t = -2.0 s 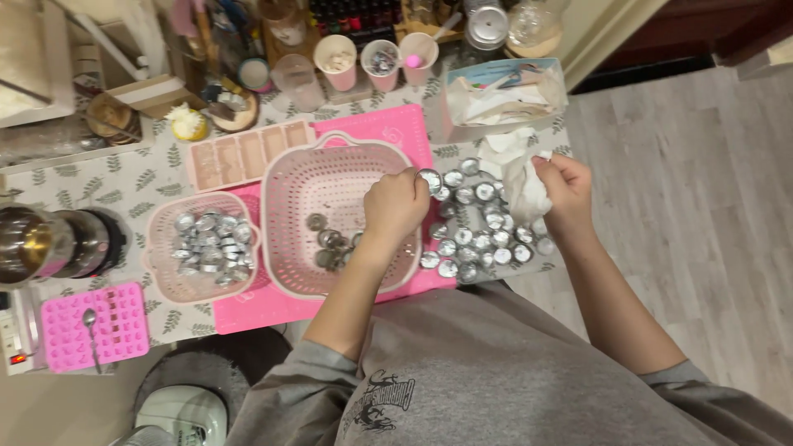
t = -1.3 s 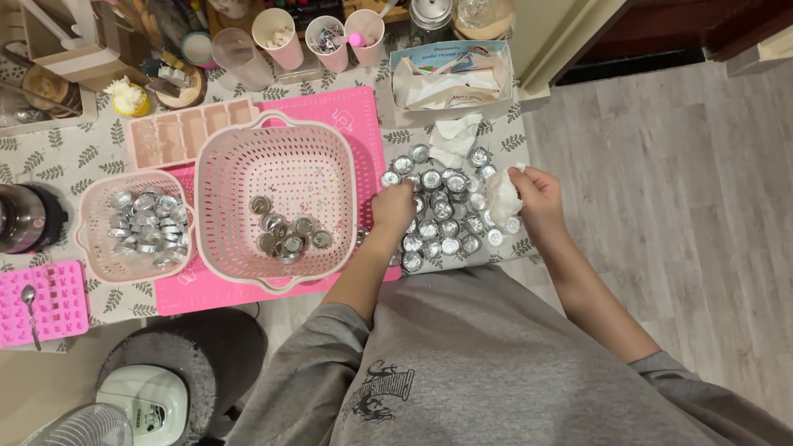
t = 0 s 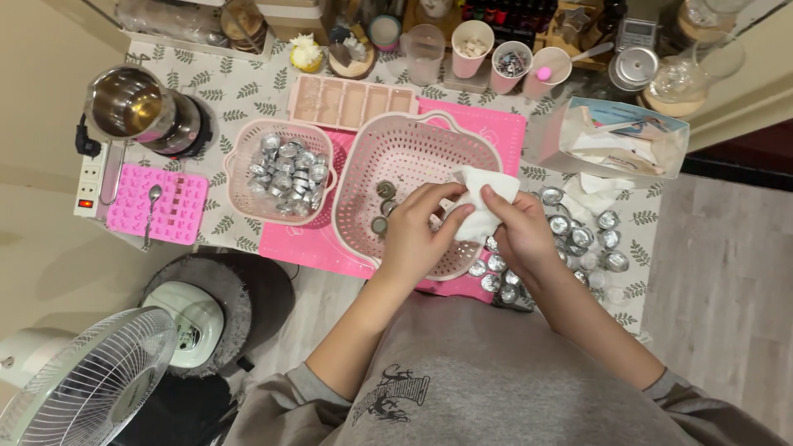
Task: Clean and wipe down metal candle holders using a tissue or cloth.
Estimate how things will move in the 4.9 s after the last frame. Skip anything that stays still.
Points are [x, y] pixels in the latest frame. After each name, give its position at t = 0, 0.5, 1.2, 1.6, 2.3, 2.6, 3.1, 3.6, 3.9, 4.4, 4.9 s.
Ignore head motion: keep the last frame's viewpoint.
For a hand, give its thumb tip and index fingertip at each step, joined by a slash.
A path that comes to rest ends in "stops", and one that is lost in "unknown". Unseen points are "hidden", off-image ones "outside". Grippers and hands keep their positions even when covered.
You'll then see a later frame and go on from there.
white tissue: [483, 202] [471, 211] [458, 210] [452, 212] [466, 201] [469, 206] [470, 211] [469, 205] [469, 213] [466, 213] [458, 202]
small metal candle holder: hidden hidden hidden hidden [391, 215] [400, 212] [407, 206] [431, 210] [439, 216] [441, 220] [440, 206]
left hand: [469, 209]/[459, 189] [451, 213]/[447, 206] [447, 216]/[439, 213] [441, 215]/[437, 211] [387, 191]/[388, 187] [387, 222]/[401, 210] [414, 221]/[404, 198] [448, 223]/[434, 190] [455, 229]/[440, 197] [456, 236]/[443, 203] [451, 223]/[441, 189]
right hand: [488, 194]/[475, 190] [475, 198]/[463, 197] [454, 239]/[448, 219] [444, 233]/[447, 215] [468, 186]/[457, 203] [470, 195]/[459, 206] [473, 198]/[460, 207] [474, 197]/[460, 204] [472, 213]/[468, 205] [471, 227]/[464, 210] [463, 204]/[459, 202]

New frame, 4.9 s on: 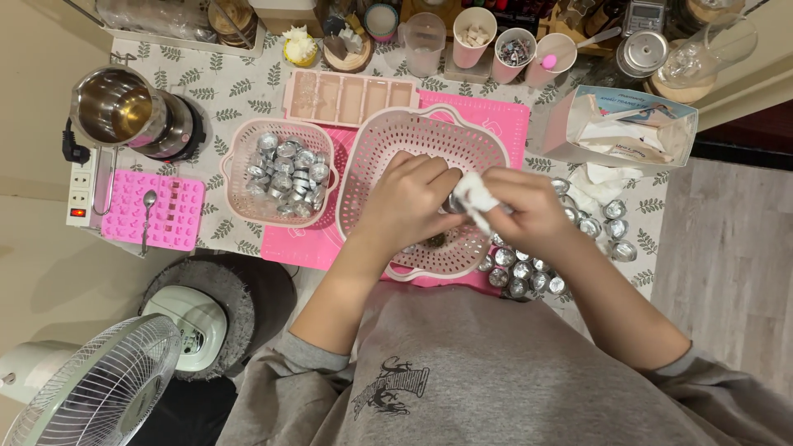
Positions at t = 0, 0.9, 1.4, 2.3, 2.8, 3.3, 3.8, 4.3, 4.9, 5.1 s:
white tissue: [475, 196] [481, 185] [457, 192] [453, 191] [448, 185] [478, 185] [466, 177] [477, 197] [455, 207] [467, 210]
small metal candle holder: [456, 201] [448, 174] [441, 179] [439, 179] [437, 177] [450, 175] [452, 179] [465, 182] stops
left hand: [467, 218]/[457, 183] [465, 185]/[453, 162] [419, 150]/[460, 171] [434, 150]/[483, 164] [436, 145]/[484, 159] [446, 148]/[500, 161] [450, 153]/[489, 163] [457, 166]/[483, 174] [462, 162]/[472, 180] [457, 164]/[469, 187]
right hand: [479, 198]/[476, 196] [480, 176]/[471, 190] [462, 202]/[454, 191] [457, 200]/[451, 192] [454, 198]/[447, 176] [473, 195]/[463, 203] [472, 202]/[465, 175] [474, 194]/[471, 209] [457, 205]/[451, 202] [462, 200]/[457, 215]

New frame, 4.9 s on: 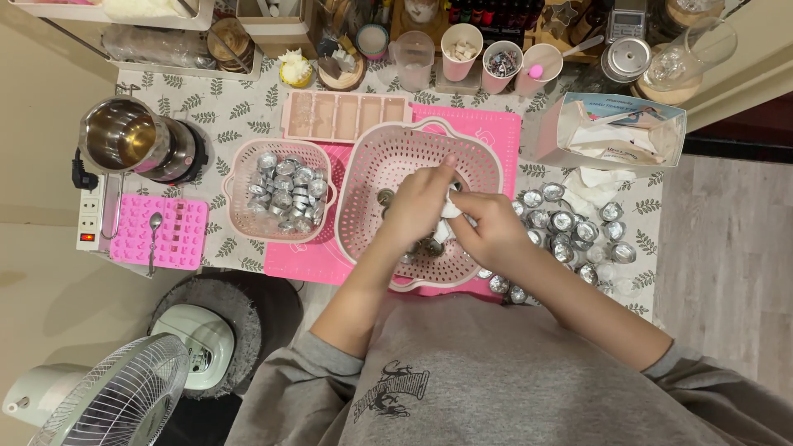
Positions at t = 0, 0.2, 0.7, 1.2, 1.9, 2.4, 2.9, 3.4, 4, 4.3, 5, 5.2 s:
white tissue: [446, 216] [459, 218] [475, 216] [465, 219] [480, 210] [501, 181] [499, 142] [496, 187] [487, 189] [488, 195] [482, 207] [479, 173]
small metal candle holder: [455, 188] [452, 193] [453, 194] [454, 191] [444, 190] [424, 189] [456, 202] [455, 198] [452, 195] [452, 188] [471, 186] [468, 176]
left hand: [451, 172]/[463, 189] [445, 174]/[460, 196] [450, 196]/[458, 169] [446, 174]/[458, 189] [461, 189]/[456, 177] [402, 170]/[440, 173] [443, 197]/[469, 183] [453, 193]/[468, 180] [454, 187]/[447, 168] [467, 195]/[456, 174] [475, 204]/[451, 167] [460, 184]/[457, 161]
right hand: [447, 214]/[442, 212] [454, 209]/[450, 223] [471, 202]/[461, 213] [461, 203]/[458, 218] [478, 192]/[469, 205] [512, 170]/[493, 161] [513, 152]/[514, 128] [528, 150]/[493, 155] [541, 151]/[486, 162] [505, 170]/[489, 167] [482, 184]/[474, 178] [477, 177]/[483, 175]

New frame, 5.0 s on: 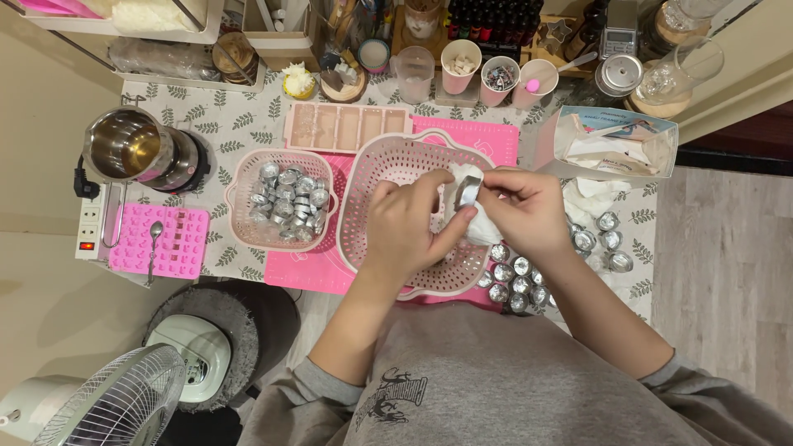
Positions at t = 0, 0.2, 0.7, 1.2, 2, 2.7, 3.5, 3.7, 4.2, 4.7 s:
white tissue: [478, 213] [475, 180] [475, 165] [478, 146] [460, 180] [451, 187] [458, 181] [460, 165] [457, 189] [464, 181]
small metal candle holder: [467, 192] [465, 182] [463, 160] [465, 166] [452, 169] [452, 165] [446, 172] [446, 171] [446, 168] [440, 168]
left hand: [472, 209]/[448, 174] [457, 191]/[454, 168] [455, 170]/[453, 150] [441, 173]/[445, 160] [449, 171]/[446, 160] [447, 164]/[441, 162] [440, 172]/[436, 168] [442, 182]/[438, 180] [440, 165]/[441, 159] [435, 166]/[437, 153]
right hand: [478, 191]/[470, 185] [473, 184]/[479, 182] [470, 170]/[475, 170] [470, 173]/[479, 171] [457, 185]/[456, 182] [456, 182]/[452, 186] [456, 177]/[463, 182] [460, 186]/[472, 182] [456, 180]/[459, 187] [467, 180]/[473, 187]

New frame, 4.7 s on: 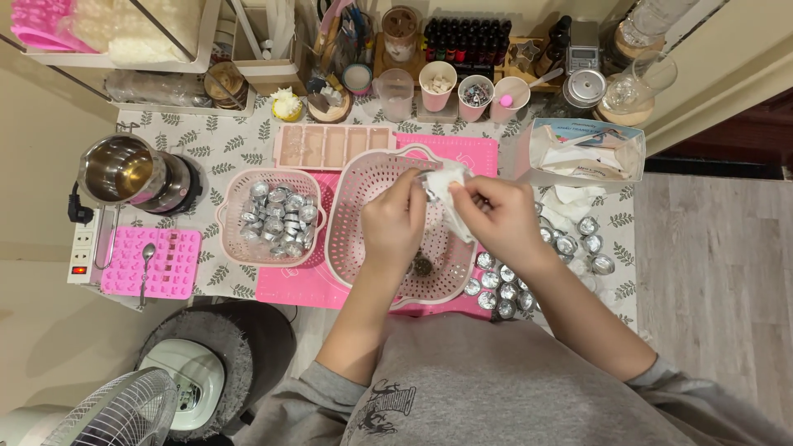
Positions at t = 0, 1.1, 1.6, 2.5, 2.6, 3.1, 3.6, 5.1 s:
white tissue: [449, 195] [456, 178] [480, 199] [433, 220] [435, 231] [464, 236] [586, 245] [511, 239]
small metal candle holder: [425, 183] [435, 189] [433, 196] [428, 194] [431, 198] [427, 197] [496, 224] hidden
left hand: [420, 181]/[422, 169] [430, 192]/[426, 180] [414, 191]/[411, 180] [426, 196]/[416, 196] [426, 200]/[417, 202] [421, 194]/[419, 186] [495, 212]/[491, 206] [496, 221]/[493, 220]
right hand: [452, 194]/[458, 200] [457, 191]/[465, 189] [495, 189]/[502, 174] [444, 219]/[436, 201] [439, 219]/[438, 213] [457, 213]/[443, 215] [595, 233]/[576, 223] [518, 229]/[506, 231]

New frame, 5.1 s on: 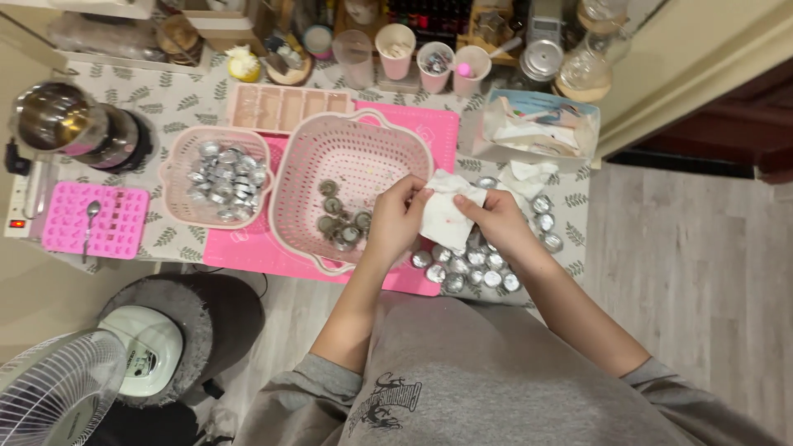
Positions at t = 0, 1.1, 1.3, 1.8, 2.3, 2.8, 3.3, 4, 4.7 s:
white tissue: [449, 211] [358, 190] [356, 176] [345, 179] [352, 170] [399, 161] [405, 177] [416, 188] [424, 193]
left hand: [431, 190]/[430, 190] [331, 189]/[333, 169] [325, 172]/[318, 150] [309, 167]/[279, 131] [343, 181]/[344, 179] [305, 172]/[308, 158] [338, 237]/[337, 213] [340, 216]/[346, 200] [338, 176]/[332, 167]
right hand: [457, 201]/[449, 204] [370, 175]/[363, 184] [368, 172]/[363, 171] [368, 168]/[365, 176] [338, 195]/[339, 170] [396, 160]/[388, 157] [398, 186]/[391, 183] [407, 183]/[404, 185] [415, 188]/[412, 190]

